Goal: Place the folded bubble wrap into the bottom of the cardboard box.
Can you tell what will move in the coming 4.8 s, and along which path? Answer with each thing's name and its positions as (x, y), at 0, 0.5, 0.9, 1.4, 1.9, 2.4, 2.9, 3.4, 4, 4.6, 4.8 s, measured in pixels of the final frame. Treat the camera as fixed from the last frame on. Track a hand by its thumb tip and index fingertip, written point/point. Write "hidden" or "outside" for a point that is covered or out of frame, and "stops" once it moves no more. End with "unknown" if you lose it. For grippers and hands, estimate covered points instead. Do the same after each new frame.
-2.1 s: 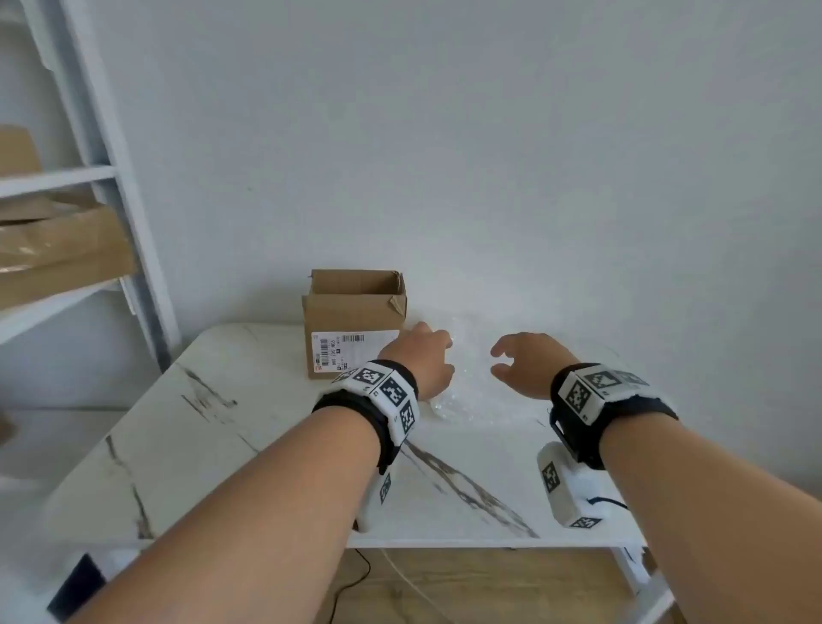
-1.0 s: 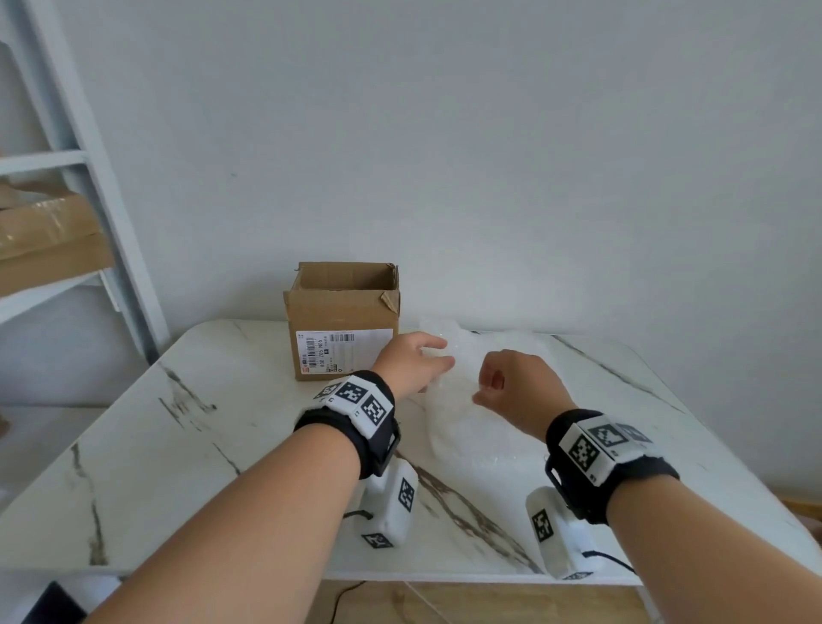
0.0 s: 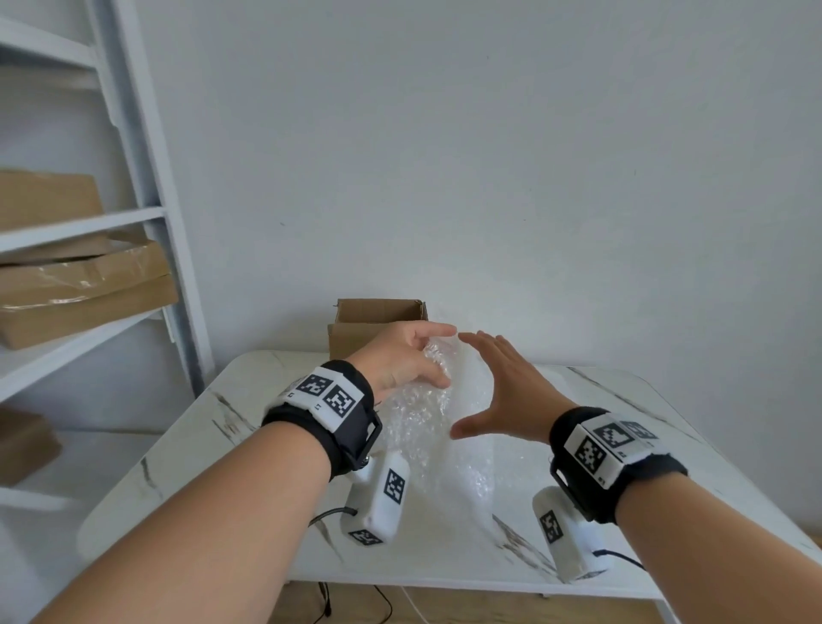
open cardboard box with white label: (367, 328) (367, 328) (367, 328) (390, 340) (386, 386) (376, 409) (390, 412) (390, 412) (393, 410) (406, 407) (410, 405)
clear bubble wrap sheet: (443, 418) (421, 414) (440, 416) (490, 339) (486, 319) (463, 324) (440, 329) (430, 317) (414, 325) (394, 387) (402, 387)
left hand: (445, 386)/(457, 329) (415, 376)/(438, 354) (410, 360)/(408, 361) (383, 333)/(387, 326) (385, 370)/(397, 370) (365, 374)/(362, 362) (414, 305)/(412, 253) (419, 311)/(400, 318) (341, 388)/(355, 343) (339, 387)/(349, 341) (346, 392)/(355, 360)
right hand: (446, 434)/(462, 331) (423, 454)/(434, 348) (454, 395)/(471, 408) (518, 349)/(509, 342) (505, 328)/(502, 307) (492, 316)/(483, 259) (460, 341)/(460, 284) (430, 321)/(445, 291) (447, 337)/(438, 335) (409, 385)/(417, 386) (431, 383)/(440, 368)

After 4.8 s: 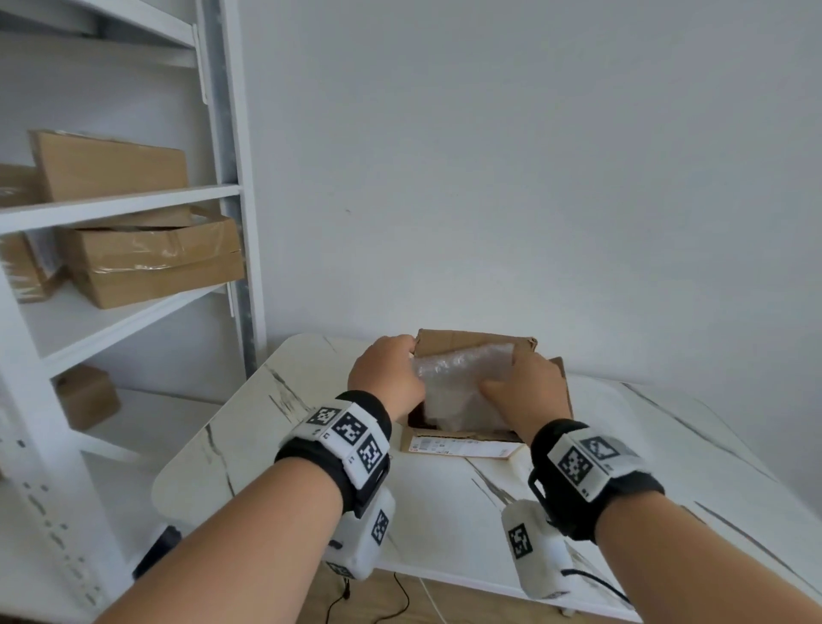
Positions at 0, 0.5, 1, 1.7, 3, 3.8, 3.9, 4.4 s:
clear bubble wrap sheet: (462, 385) (468, 397) (472, 399) (458, 406) (496, 398) (492, 405) (491, 405) (488, 413)
right hand: (494, 384)/(506, 369) (527, 392)/(506, 359) (526, 398)/(522, 408) (481, 400)/(434, 366) (512, 379)/(514, 394) (491, 381)/(497, 393) (489, 389)/(493, 404) (490, 383)/(489, 402)

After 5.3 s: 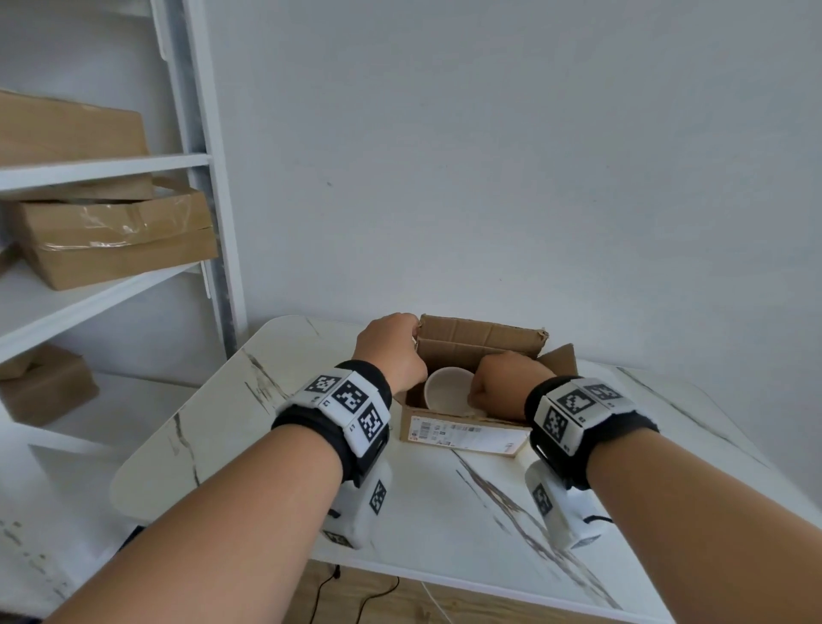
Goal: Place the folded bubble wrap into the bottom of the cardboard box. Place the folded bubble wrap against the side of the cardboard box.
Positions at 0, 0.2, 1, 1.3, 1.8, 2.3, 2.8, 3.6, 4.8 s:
open cardboard box with white label: (473, 390) (470, 390) (462, 384) (462, 382) (478, 409) (478, 409) (478, 409) (478, 409) (459, 384)
clear bubble wrap sheet: (483, 413) (495, 391) hidden hidden hidden hidden hidden hidden hidden
clear bubble wrap sheet: hidden hidden (556, 425) (555, 427) (528, 317) (474, 376) (463, 343) (488, 266) (503, 294)
left hand: (410, 363)/(413, 343) (403, 364)/(410, 341) (397, 365)/(399, 347) (397, 349)/(404, 319) (497, 241)/(504, 227) (443, 334)/(448, 286) (459, 283)/(458, 267) (433, 296)/(458, 288) (408, 336)/(413, 334)
right hand: (477, 391)/(487, 407) (488, 362)/(483, 381) (540, 430)/(546, 430) (564, 405)/(558, 411) (545, 286)/(548, 298) (489, 340)/(485, 315) (494, 341)/(513, 351) (534, 291)/(507, 272) (521, 276)/(521, 271)

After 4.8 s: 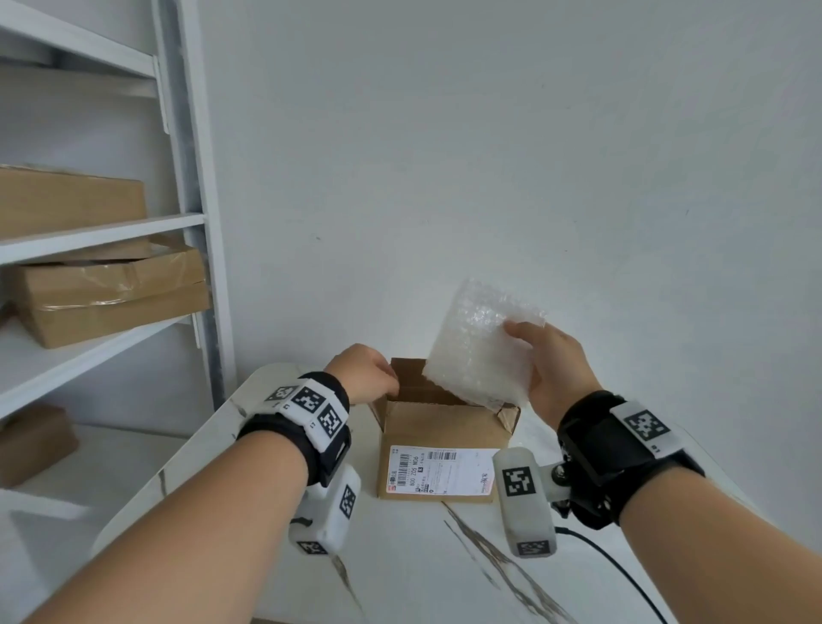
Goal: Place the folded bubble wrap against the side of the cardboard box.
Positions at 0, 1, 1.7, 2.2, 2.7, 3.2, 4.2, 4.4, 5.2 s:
open cardboard box with white label: (443, 435) (431, 442) (425, 443) (426, 441) (429, 442) (432, 439) (427, 437) stops
clear bubble wrap sheet: (483, 345) (419, 437) (409, 435) (404, 439) (401, 438) (405, 435) (407, 426) (405, 426) (414, 428)
left hand: (394, 386)/(400, 382) (373, 423)/(378, 349) (377, 416)/(391, 392) (376, 419)/(389, 397) (373, 417)/(391, 395) (372, 418)/(379, 406) (374, 411)/(382, 398) stops
right hand: (498, 328)/(499, 323) (416, 405)/(416, 419) (420, 418)/(425, 417) (436, 453)/(401, 436) (421, 436)/(399, 412) (417, 439)/(401, 414) (430, 442)/(381, 434) (407, 441)/(384, 443) (403, 446)/(382, 445)

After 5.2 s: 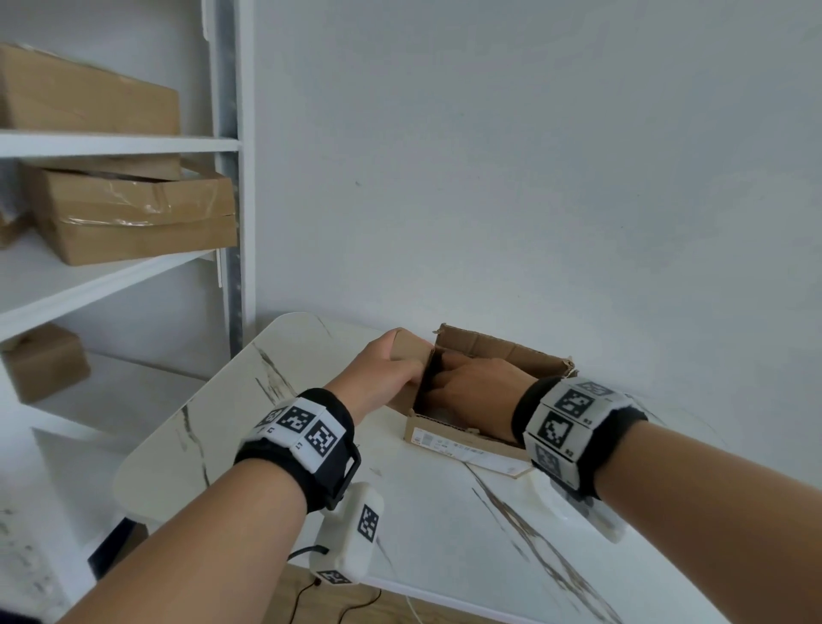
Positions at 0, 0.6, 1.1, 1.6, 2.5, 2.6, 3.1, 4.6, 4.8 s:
open cardboard box with white label: (483, 401) (490, 408) (485, 410) (485, 409) (485, 404) (484, 403) (486, 406) (507, 404) (509, 405)
right hand: (441, 409)/(416, 407) (476, 402)/(506, 412) (480, 384)/(438, 387) (462, 414)/(420, 409) (442, 425)/(421, 424) (448, 426)/(416, 424) (471, 414)/(441, 397) (542, 388)/(546, 405) (536, 383)/(549, 396)

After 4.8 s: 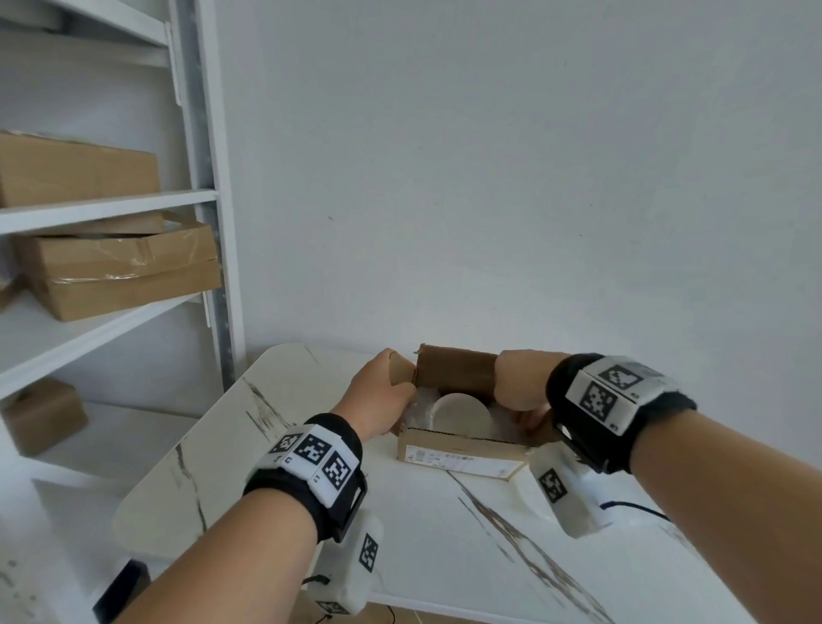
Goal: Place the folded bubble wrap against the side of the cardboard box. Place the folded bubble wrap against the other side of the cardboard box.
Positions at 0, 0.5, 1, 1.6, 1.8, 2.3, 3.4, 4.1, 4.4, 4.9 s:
clear bubble wrap sheet: hidden hidden (554, 469) (559, 459) (576, 423) (526, 359) (572, 303) (523, 348) (512, 349) (541, 263)
left hand: (402, 388)/(415, 374) (406, 385)/(417, 382) (396, 375)/(414, 376) (403, 377)/(409, 375) (412, 348)/(410, 342) (512, 274)/(511, 313) (489, 308)/(471, 315) (456, 316)/(462, 290) (471, 313)/(464, 307) (501, 255)/(439, 251)
right hand: (505, 390)/(514, 401) (498, 385)/(506, 396) (552, 411)/(544, 401) (572, 425)/(563, 434) (591, 379)/(587, 383) (527, 319)/(519, 325) (574, 254)/(561, 211) (609, 318)/(577, 284) (582, 322)/(547, 300) (551, 257)/(555, 269)

